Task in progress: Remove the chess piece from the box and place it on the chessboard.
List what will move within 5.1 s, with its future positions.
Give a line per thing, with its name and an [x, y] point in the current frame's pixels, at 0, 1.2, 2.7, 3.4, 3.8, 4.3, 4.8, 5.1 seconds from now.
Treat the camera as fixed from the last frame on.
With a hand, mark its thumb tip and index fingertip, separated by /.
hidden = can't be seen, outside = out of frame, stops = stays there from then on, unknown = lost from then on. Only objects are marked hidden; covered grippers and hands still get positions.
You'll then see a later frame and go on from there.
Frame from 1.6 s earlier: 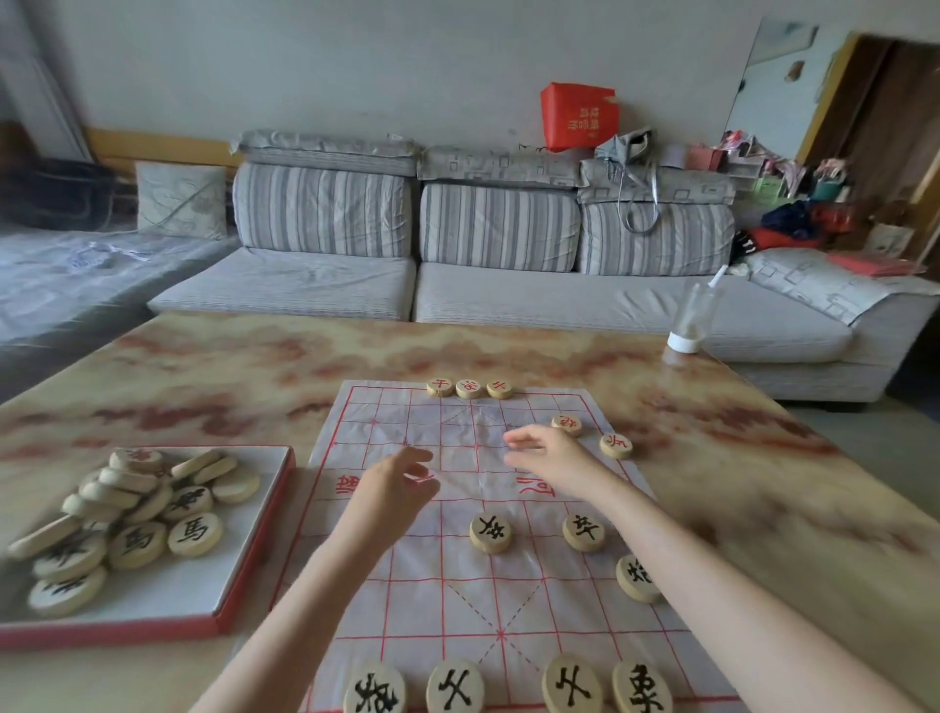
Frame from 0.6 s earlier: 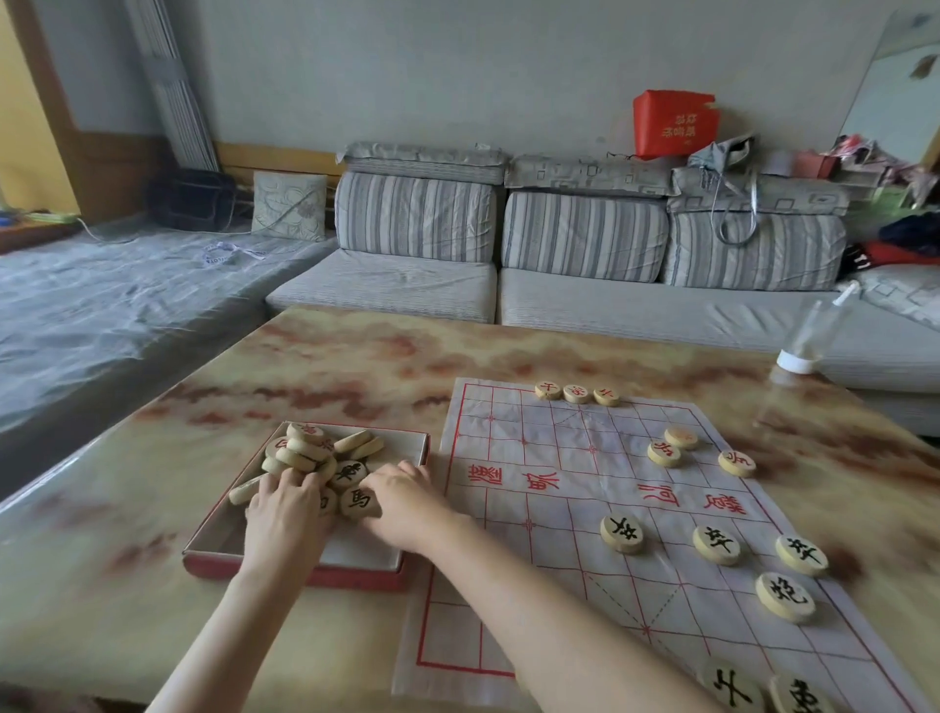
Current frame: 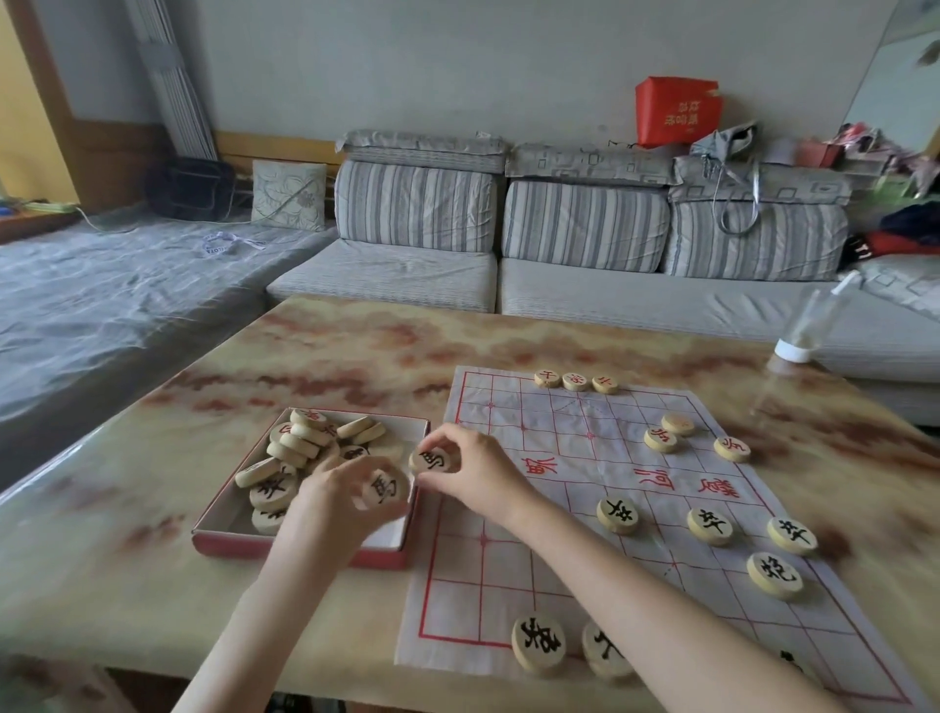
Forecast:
black horse chess piece: [383, 487] hidden [478, 634] stops
black horse chess piece: [433, 460] [731, 613] [856, 686] stops
black soldier chess piece: [273, 490] [273, 490] [273, 490] [310, 500] [332, 506] [351, 496] [447, 468] [512, 480]
black general chess piece: [270, 517] [270, 517] [270, 517] hidden hidden hidden [354, 500] [402, 477]
left hand: [407, 508]/[399, 467] [560, 587]/[557, 546] [477, 518]/[495, 506] [291, 499]/[291, 477] [349, 517]/[356, 502] [347, 525]/[331, 503] [372, 520]/[358, 477] [418, 496]/[403, 444]
right hand: [415, 475]/[421, 451] [722, 640]/[713, 587] [579, 541]/[563, 503] [357, 523]/[348, 498] [367, 512]/[355, 488] [341, 512]/[338, 472] [435, 491]/[434, 443] [500, 505]/[498, 457]

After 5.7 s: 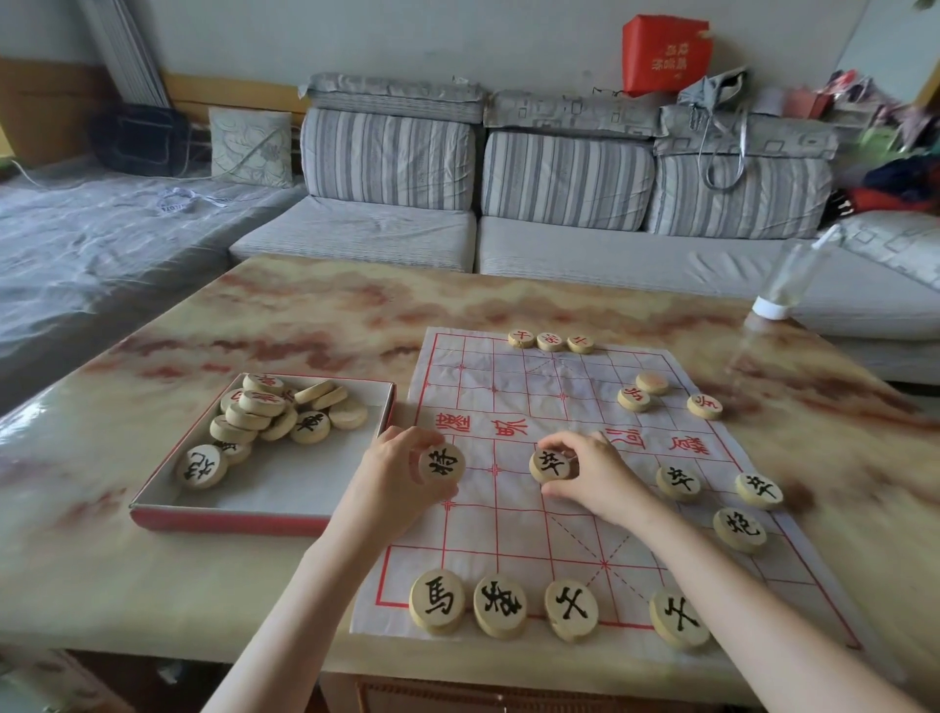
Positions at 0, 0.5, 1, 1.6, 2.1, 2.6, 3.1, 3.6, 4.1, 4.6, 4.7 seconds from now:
black soldier chess piece: [552, 465] [502, 460] [495, 464] stops
black general chess piece: [441, 463] [436, 463] [460, 479] [667, 618] [680, 639] [659, 644] stops
black cannon chess piece: [201, 466] [201, 466] [201, 466] [201, 466] [201, 466] [201, 466] [206, 466] [210, 465] [226, 468] [302, 475] [311, 476]
black chariot chess piece: [310, 426] [310, 426] [310, 426] [310, 426] [310, 426] [310, 426] [310, 426] [309, 428] [316, 463] [404, 472] [411, 502]
left hand: [457, 486]/[445, 433] [452, 487]/[438, 433] [477, 502]/[464, 448] [658, 625]/[636, 551] [664, 650]/[640, 555] [462, 499]/[469, 480] [255, 478]/[263, 454] [216, 460]/[201, 456] [250, 460]/[238, 443] [322, 492]/[309, 452] [330, 495]/[317, 452]
right hand: [539, 491]/[537, 444] [486, 481]/[488, 438] [501, 462]/[504, 423] [648, 503]/[631, 479] [640, 517]/[623, 490] [554, 503]/[537, 477] [385, 460]/[374, 440] [309, 446]/[309, 412] [301, 476]/[313, 446] [382, 496]/[390, 444] [389, 531]/[395, 471]

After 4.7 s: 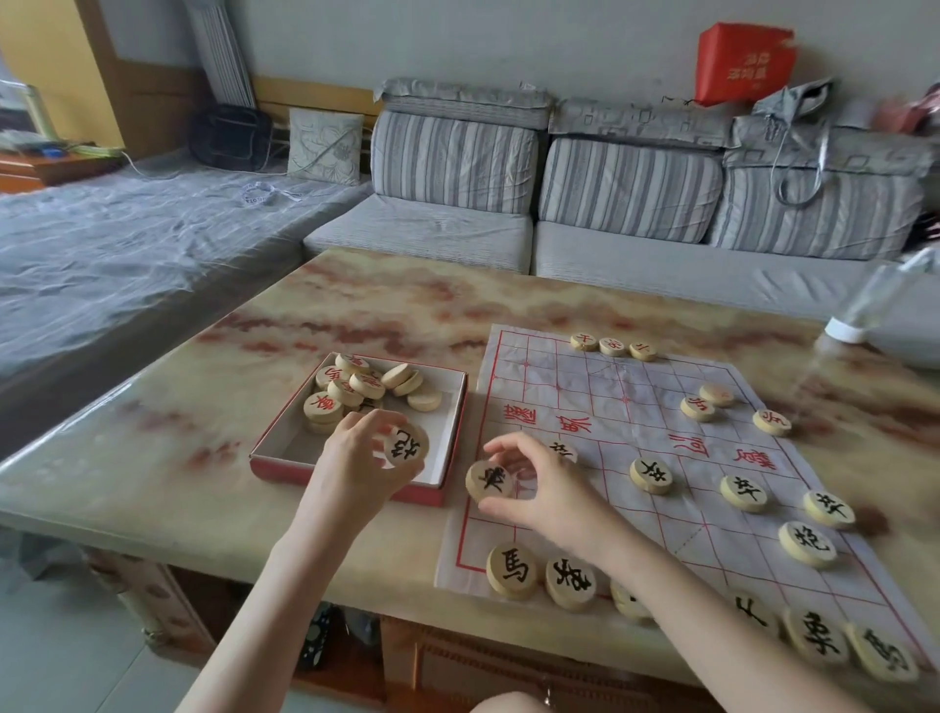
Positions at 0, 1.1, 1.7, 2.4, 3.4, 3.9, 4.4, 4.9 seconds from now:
black cannon chess piece: [405, 445] [454, 458] [517, 477] stops
black chariot chess piece: [491, 479] [460, 567] stops
red horse chess piece: hidden hidden hidden hidden [344, 389] [397, 387] [470, 396] [513, 377]
red cannon chess piece: hidden hidden hidden hidden [409, 373] [468, 388] [541, 403] [572, 385]
left hand: [420, 465]/[410, 426] [471, 472]/[459, 432] [538, 481]/[524, 450] [389, 421]/[396, 389] [352, 411]/[349, 370] [413, 410]/[401, 368] [481, 416]/[474, 376] [527, 393]/[513, 360]
right hand: [476, 500]/[481, 448] [524, 508]/[521, 478] [578, 492]/[567, 471] [504, 439]/[492, 419] [414, 372]/[411, 360] [457, 417]/[462, 375] [526, 429]/[533, 386] [557, 401]/[568, 372]

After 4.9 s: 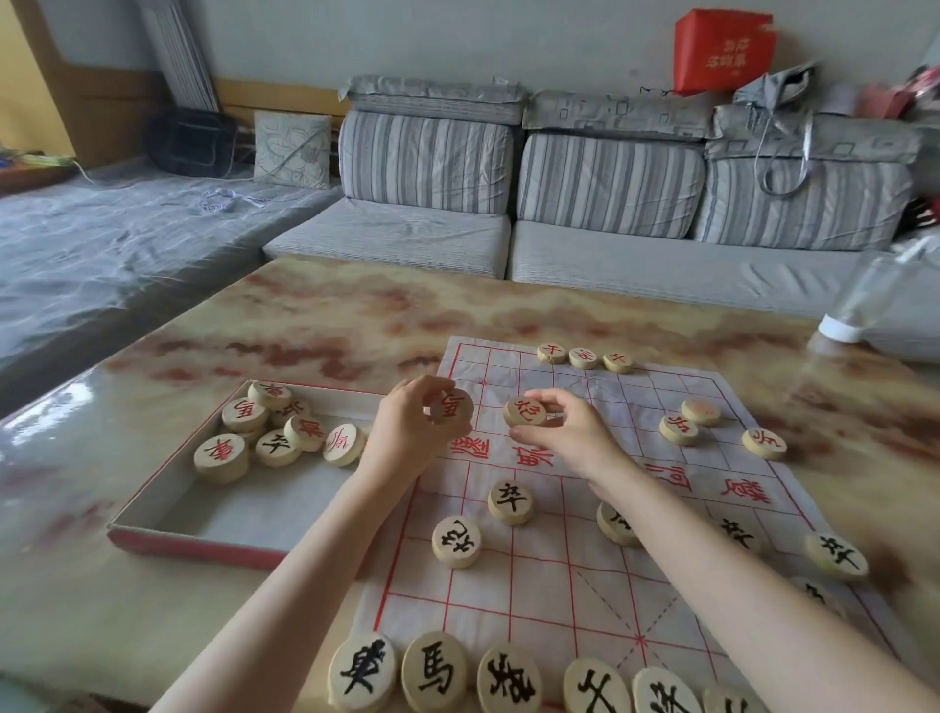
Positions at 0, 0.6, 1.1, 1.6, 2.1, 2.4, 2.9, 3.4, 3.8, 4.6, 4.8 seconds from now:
red horse chess piece: [451, 407] [445, 372] [464, 345] [489, 337] stops
red cannon chess piece: [526, 413] [493, 373] [483, 377] stops
red elephant chess piece: [305, 432] [305, 432] [305, 432] [305, 432] [305, 432] [305, 432] [300, 433] [295, 433] [308, 430] [452, 397] [457, 400]
red soldier chess piece: [344, 444] [344, 444] [344, 444] [344, 444] [344, 444] [344, 444] [344, 444] [334, 448] [363, 429] [534, 405] [526, 403]
left hand: [470, 425]/[455, 385] [459, 388]/[447, 354] [481, 357]/[465, 331] [499, 339]/[484, 328] [488, 334]/[467, 315] [446, 328]/[453, 318] [332, 423]/[347, 398] [330, 430]/[321, 422] [318, 451]/[310, 404] [464, 419]/[454, 375] [468, 420]/[458, 379]
right hand: [507, 433]/[522, 396] [477, 386]/[492, 363] [497, 365]/[506, 353] [532, 365]/[524, 356] [525, 380]/[516, 368] [492, 378]/[482, 366] [361, 438]/[363, 401] [340, 454]/[343, 432] [353, 438]/[360, 391] [519, 414]/[533, 384] [515, 413]/[526, 383]

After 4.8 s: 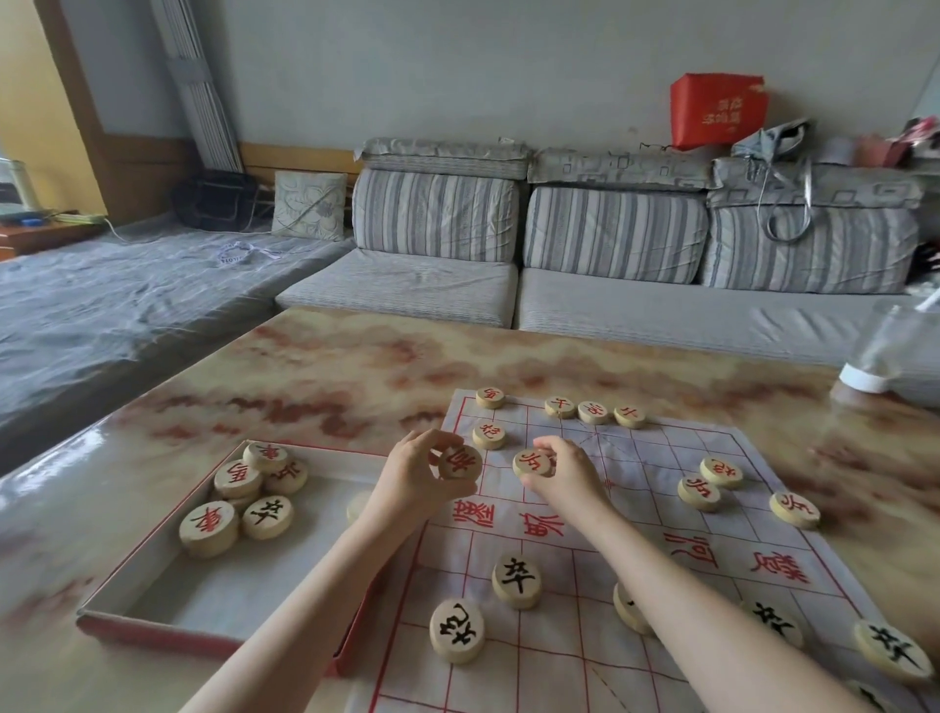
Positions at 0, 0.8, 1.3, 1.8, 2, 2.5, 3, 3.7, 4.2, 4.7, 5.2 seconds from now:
red elephant chess piece: [460, 462] [491, 431] [525, 397] stops
black soldier chess piece: [267, 516] [267, 516] [267, 516] [267, 516] [267, 516] [267, 516] [267, 516] [282, 525] [284, 513] [422, 473] [528, 484]
red soldier chess piece: [360, 507] [360, 507] [360, 507] [360, 507] [360, 507] [360, 507] [356, 515] [351, 525] [347, 518] [502, 495] [627, 480]
left hand: [472, 484]/[461, 440] [506, 448]/[493, 408] [530, 400]/[523, 391] [539, 401]/[527, 376] [535, 393]/[530, 378] [411, 415]/[436, 403] [244, 512]/[242, 490] [302, 544]/[294, 526] [306, 539]/[294, 494] [439, 495]/[430, 449] [551, 506]/[541, 458]
right hand: [523, 474]/[533, 441] [564, 463]/[563, 439] [577, 452]/[568, 433] [568, 454]/[559, 431] [562, 453]/[554, 431] [467, 458]/[456, 433] [366, 508]/[358, 488] [340, 516]/[350, 494] [335, 527]/[338, 479] [478, 517]/[486, 468] [610, 489]/[622, 459]

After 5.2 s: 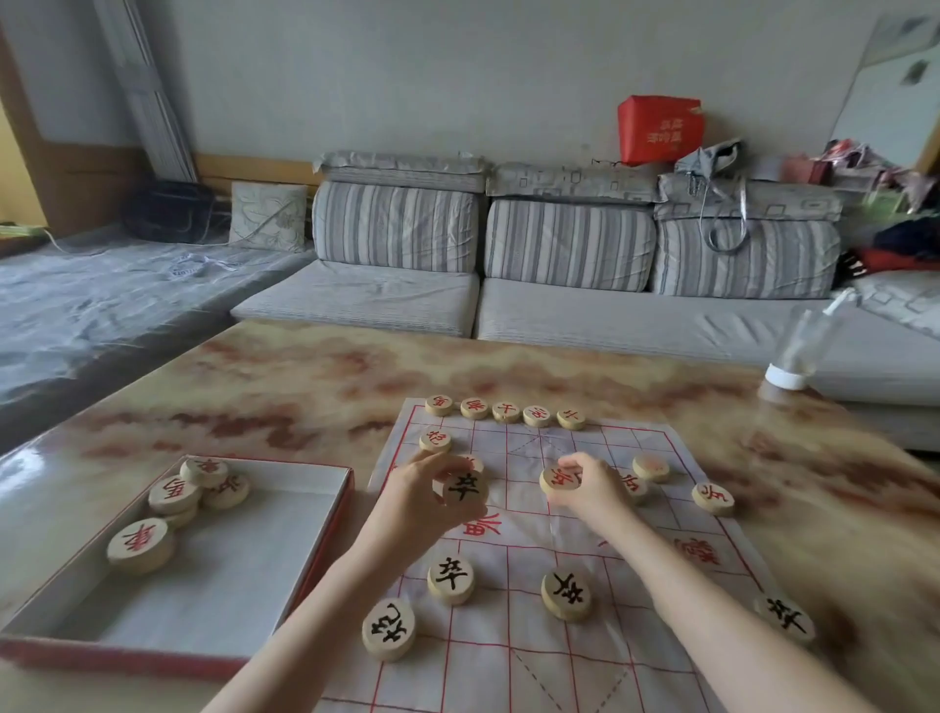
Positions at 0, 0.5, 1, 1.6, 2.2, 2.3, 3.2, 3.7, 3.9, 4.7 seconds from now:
black soldier chess piece: [463, 487] [418, 500] [358, 556] [353, 562] hidden hidden [351, 564] stops
red chariot chess piece: [139, 541] [139, 541] [139, 541] [139, 541] hidden hidden [102, 545] [108, 543] [139, 524] [346, 474]
black chariot chess piece: hidden hidden hidden hidden hidden hidden [176, 558] [228, 551] [258, 520] [435, 489]
left hand: [482, 506]/[475, 461] [438, 515]/[430, 469] [383, 575]/[380, 524] [374, 584]/[371, 528] [160, 558]/[175, 510] [159, 550]/[158, 524] [129, 555]/[110, 520] [135, 552]/[114, 514] [166, 526]/[140, 491] [361, 489]/[350, 454]
right hand: [545, 488]/[557, 459] [537, 483]/[550, 452] [471, 520]/[463, 490] [427, 550]/[414, 516] [280, 558]/[268, 528] [264, 563]/[255, 532] [190, 569]/[188, 545] [208, 575]/[229, 520] [236, 548]/[264, 482] [420, 512]/[432, 466]

